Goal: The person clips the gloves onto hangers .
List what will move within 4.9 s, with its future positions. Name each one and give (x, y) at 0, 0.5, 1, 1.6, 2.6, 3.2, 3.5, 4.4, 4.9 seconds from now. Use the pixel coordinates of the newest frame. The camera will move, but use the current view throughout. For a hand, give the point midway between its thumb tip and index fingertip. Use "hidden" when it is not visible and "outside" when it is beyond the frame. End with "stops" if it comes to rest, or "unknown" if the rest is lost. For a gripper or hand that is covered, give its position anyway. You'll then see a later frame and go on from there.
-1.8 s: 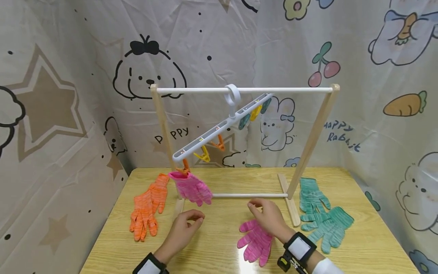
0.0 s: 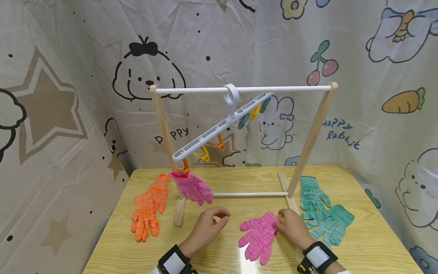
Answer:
pink knit glove: (260, 236) (260, 236) (261, 231) (260, 224) (260, 207) (259, 203) (259, 200) (255, 196) (254, 195)
pink knit glove: (192, 187) (192, 187) (192, 187) (192, 187) (192, 187) (192, 187) (189, 182) (182, 170) (179, 165)
left hand: (226, 213) (227, 215) (228, 215) (230, 211) (234, 203) (229, 192) (226, 188) (214, 173) (206, 166)
right hand: (270, 215) (271, 221) (272, 221) (266, 209) (261, 193) (260, 188) (259, 186) (255, 183) (253, 184)

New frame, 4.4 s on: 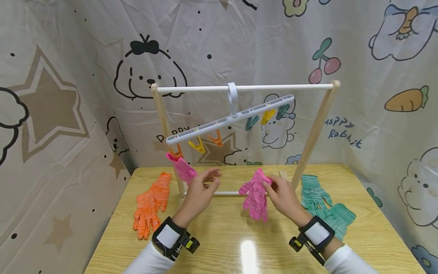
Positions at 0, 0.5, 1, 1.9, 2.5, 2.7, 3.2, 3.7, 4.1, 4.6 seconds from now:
pink knit glove: (183, 169) (181, 164) (178, 161) (181, 165) stops
left hand: (216, 172) (207, 164) (198, 155) (191, 143) (192, 139) (193, 139) (197, 140) (198, 140) stops
right hand: (256, 181) (254, 183) (252, 180) (251, 180) (249, 180) (248, 181) (248, 182) (247, 181) stops

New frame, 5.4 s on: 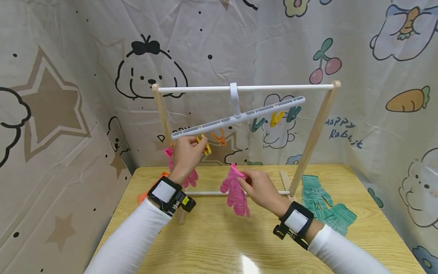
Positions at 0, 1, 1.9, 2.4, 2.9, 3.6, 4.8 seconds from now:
pink knit glove: (235, 190) (220, 184) (215, 180) (214, 181) stops
right hand: (231, 177) (214, 171) (210, 166) (206, 163) stops

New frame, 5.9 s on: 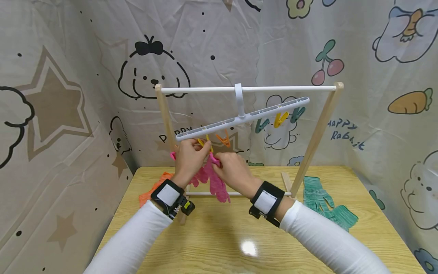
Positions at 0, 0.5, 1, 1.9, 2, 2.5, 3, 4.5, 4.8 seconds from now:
pink knit glove: (191, 170) (193, 169) (193, 169) (182, 164) (182, 164) (182, 164) (183, 164) (192, 172) (192, 172)
left hand: (205, 145) (207, 148) (208, 147) (210, 155) (210, 156) (210, 160) (210, 164) (211, 181) (211, 185)
right hand: (210, 164) (215, 163) (218, 162) (217, 166) (217, 166) (217, 165) (216, 171) (225, 188) (226, 191)

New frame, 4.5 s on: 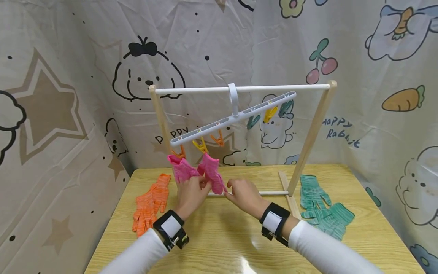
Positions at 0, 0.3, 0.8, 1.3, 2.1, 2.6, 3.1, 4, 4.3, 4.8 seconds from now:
left hand: (207, 181) (207, 185) (208, 195) (210, 206) (209, 211) (203, 211) (197, 211) (176, 204) (169, 204) (156, 201)
right hand: (222, 188) (223, 191) (227, 198) (231, 206) (233, 210) (228, 211) (220, 212) (209, 216) (205, 217) (197, 223)

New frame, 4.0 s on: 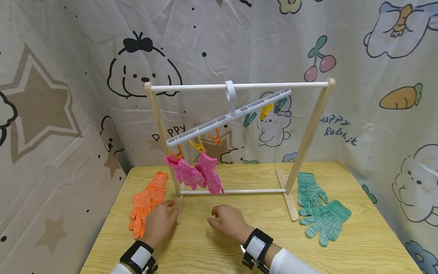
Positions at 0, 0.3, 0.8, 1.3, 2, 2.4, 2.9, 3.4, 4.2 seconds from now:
orange knit glove: (141, 212) (141, 212) (141, 212) (144, 216) (144, 216) (143, 217) (142, 213) (145, 214) (153, 207)
left hand: (173, 202) (166, 203) (153, 200) (145, 203) (144, 208) (141, 207) (139, 205) (141, 204) (149, 199)
right hand: (207, 215) (203, 216) (195, 221) (187, 227) (185, 227) (186, 225) (186, 221) (181, 217) (179, 213)

